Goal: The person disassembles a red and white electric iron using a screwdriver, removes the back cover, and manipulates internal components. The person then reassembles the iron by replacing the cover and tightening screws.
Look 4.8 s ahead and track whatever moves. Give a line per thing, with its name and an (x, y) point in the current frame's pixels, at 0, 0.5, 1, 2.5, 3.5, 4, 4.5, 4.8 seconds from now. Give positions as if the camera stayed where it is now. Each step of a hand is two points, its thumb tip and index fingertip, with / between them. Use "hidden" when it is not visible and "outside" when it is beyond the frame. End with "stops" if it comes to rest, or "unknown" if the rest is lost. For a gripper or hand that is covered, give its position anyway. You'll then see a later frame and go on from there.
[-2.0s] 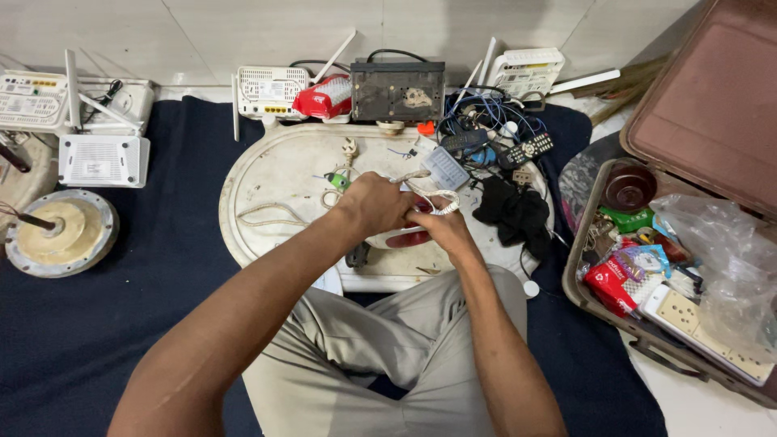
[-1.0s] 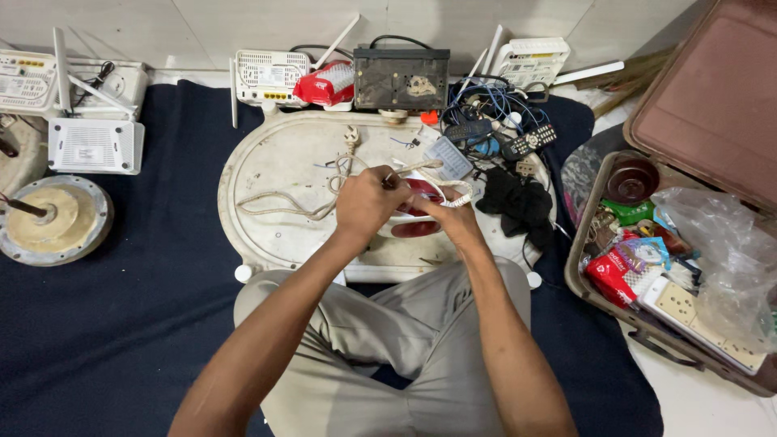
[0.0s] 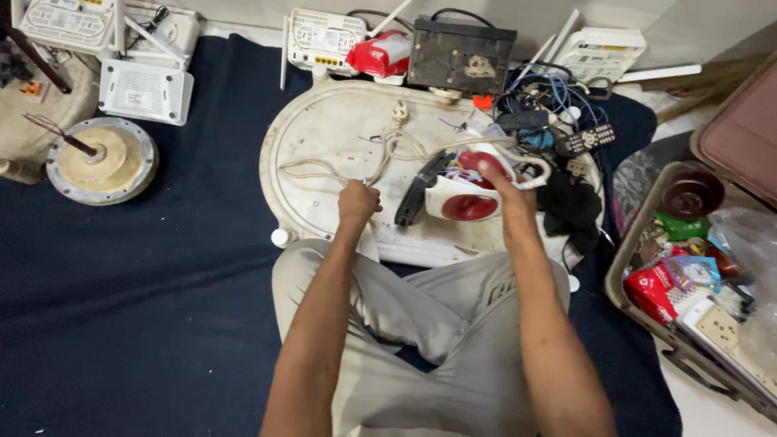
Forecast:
red and white iron body: (469, 187) (475, 187) (473, 188) (482, 194) (508, 171) (488, 168) (488, 174) (489, 165)
dark grey iron soleplate assembly: (418, 189) (434, 180) (431, 181) (442, 167) (416, 146) (408, 203) (422, 231) (434, 232)
green-handled screwdriver: (349, 228) (341, 241) hidden (362, 216) (342, 204) (335, 212) (359, 250) (372, 252)
left hand: (373, 192)/(371, 199) (386, 215)/(379, 213) (373, 195)/(365, 200) (435, 183)/(424, 162) (412, 155)/(393, 138) (392, 158)/(384, 159) (386, 189)/(387, 211) (393, 193)/(395, 213)
right hand: (484, 167)/(487, 154) (505, 167)/(503, 159) (493, 175)/(491, 163) (505, 177)/(489, 175) (448, 194)/(481, 160) (442, 203)/(458, 168) (451, 204)/(485, 176) (468, 218)/(436, 226)

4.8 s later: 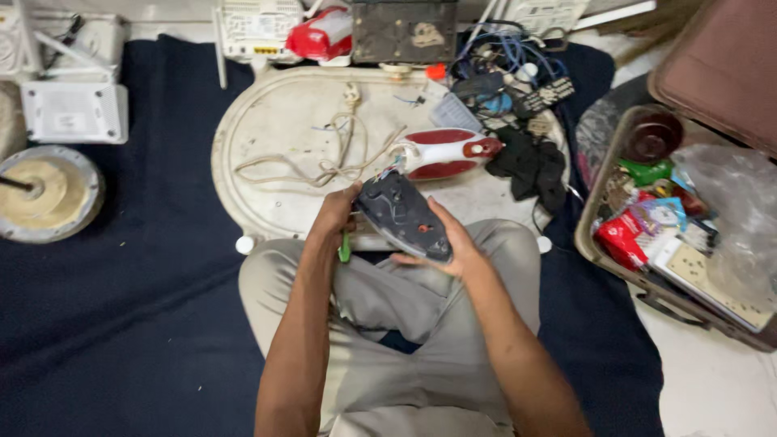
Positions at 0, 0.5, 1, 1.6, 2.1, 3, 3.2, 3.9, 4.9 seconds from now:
dark grey iron soleplate assembly: (403, 216) (396, 235) (395, 232) (397, 215) (398, 216) (393, 225) (391, 225) (382, 218) (379, 222)
green-handled screwdriver: (345, 245) (365, 254) (360, 264) (395, 241) (386, 251) (395, 255) hidden hidden hidden
left hand: (357, 182)/(362, 202) (365, 209)/(369, 216) (372, 228)/(368, 221) (393, 249)/(394, 236) (398, 256)/(400, 246) (402, 264)/(404, 257) (402, 264)/(403, 263) (403, 266)/(402, 259) (406, 272)/(401, 270)
right hand: (433, 198)/(403, 211) (427, 221)/(394, 229) (425, 216)/(390, 226) (428, 214)/(399, 224) (431, 215)/(401, 220) (425, 229)/(402, 235) (425, 229)/(400, 236) (416, 227)/(390, 235) (415, 233)/(389, 240)

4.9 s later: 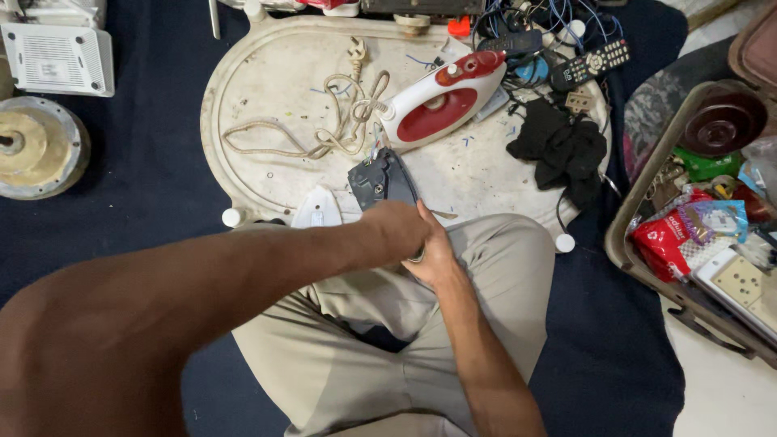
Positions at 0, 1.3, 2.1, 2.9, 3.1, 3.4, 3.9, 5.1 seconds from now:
dark grey iron soleplate assembly: (384, 188) (378, 188) (387, 191) (382, 193) (385, 192) (380, 192) (381, 189) (420, 168)
left hand: (407, 249)/(403, 246) (396, 254)/(398, 246) (401, 253)/(401, 244) (405, 250)/(412, 243) (405, 244)/(402, 242) (410, 240)/(404, 234) (393, 254)/(394, 250) (452, 197)/(437, 191)
right hand: (423, 204)/(393, 209) (416, 201)/(393, 213) (423, 204)/(394, 210) (421, 204)/(402, 214) (420, 204)/(401, 209) (421, 209)/(401, 210) (419, 204)/(393, 209) (488, 175)/(452, 150)

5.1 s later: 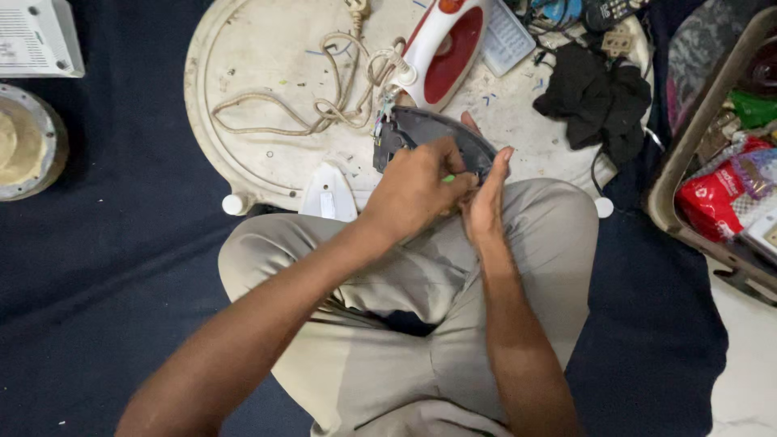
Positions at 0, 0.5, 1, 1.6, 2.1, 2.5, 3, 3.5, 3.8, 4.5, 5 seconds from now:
dark grey iron soleplate assembly: (431, 143) (443, 134) (448, 138) (396, 175) (383, 178) (407, 212) (401, 215) (380, 173) (383, 172) (391, 196) (389, 194)
green-handled screwdriver: (452, 180) (457, 159) hidden hidden hidden hidden hidden hidden hidden hidden hidden
left hand: (473, 179)/(455, 172) (468, 167)/(457, 151) (463, 172)/(457, 160) (453, 202)/(451, 176) (446, 203)/(440, 201) (445, 185)/(441, 178) (438, 193)/(429, 186) (431, 204)/(427, 202) (442, 189)/(443, 187) (436, 196)/(435, 186) (442, 175)/(434, 176)
right hand: (511, 146)/(467, 118) (527, 83)/(465, 111) (526, 87)/(452, 124) (474, 161)/(436, 153) (445, 178)/(426, 166) (455, 172)/(431, 165) (461, 170)/(437, 161) (451, 168)/(425, 159) (433, 176)/(420, 162) (455, 170)/(431, 160) (459, 168)/(432, 157)

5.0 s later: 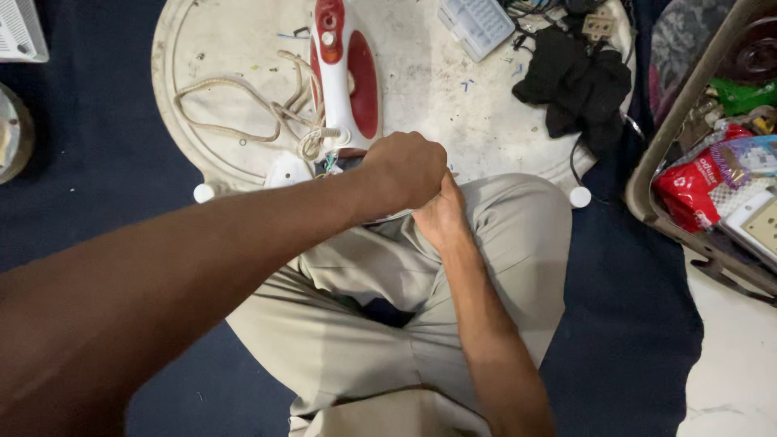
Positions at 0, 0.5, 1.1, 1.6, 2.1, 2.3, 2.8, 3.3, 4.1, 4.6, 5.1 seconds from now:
dark grey iron soleplate assembly: (374, 194) (390, 202) (379, 196) (382, 188) (393, 181) (384, 173) (376, 162) (339, 193) stops
green-handled screwdriver: hidden hidden hidden hidden (404, 174) (390, 187) (408, 205) (400, 235) (389, 262) (410, 265) (413, 278)
left hand: (426, 178)/(419, 178) (406, 184)/(416, 163) (399, 174)/(409, 160) (404, 165)/(425, 151) (400, 185)/(403, 165) (398, 192)/(400, 172) (406, 222)/(422, 197) (406, 249)/(412, 220) (395, 281)/(411, 249) (413, 280)/(434, 249) (411, 290)/(439, 260)
right hand: (447, 167)/(419, 155) (439, 164)/(417, 149) (438, 159)/(414, 151) (440, 156)/(417, 151) (452, 148)/(422, 132) (457, 140)/(440, 138) (436, 119)/(433, 122) (433, 252)/(432, 218) (409, 289)/(424, 268) (421, 276)/(433, 251) (428, 297)/(442, 266)

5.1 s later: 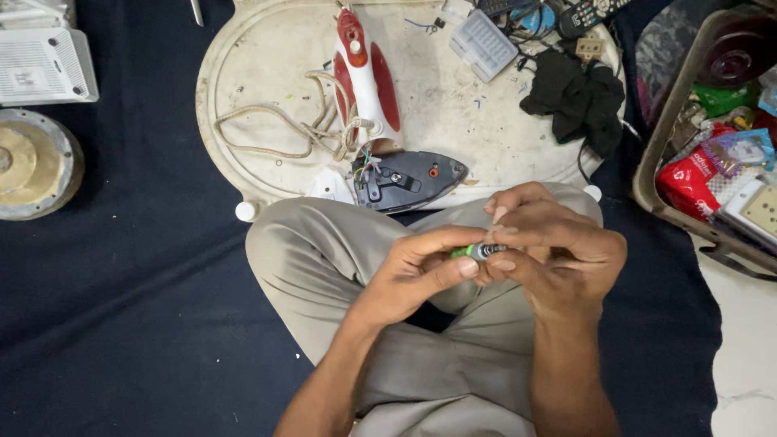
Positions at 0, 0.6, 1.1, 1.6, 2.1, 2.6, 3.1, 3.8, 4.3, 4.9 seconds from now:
dark grey iron soleplate assembly: (408, 180) (408, 180) (408, 180) (408, 180) (408, 180) (408, 180) (408, 180) (417, 164) (414, 163) (406, 168)
green-handled screwdriver: (474, 251) (490, 257) (473, 261) (452, 234) (418, 195) (448, 153) (483, 116) (482, 115) (481, 116) (466, 122)
left hand: (468, 266)/(489, 239) (471, 263)/(510, 252) (455, 257)/(500, 256) (457, 253)/(466, 222) (425, 196)/(423, 180) (453, 161)/(454, 143) (443, 146)/(450, 132) (453, 181)/(442, 138) (438, 162)/(442, 137) (462, 132)/(461, 103)
right hand: (495, 261)/(507, 231) (512, 260)/(516, 239) (495, 250)/(501, 231) (486, 226)/(482, 214) (478, 171)/(472, 171) (465, 170)/(463, 155) (465, 150)/(462, 148) (468, 149)/(465, 144) stops

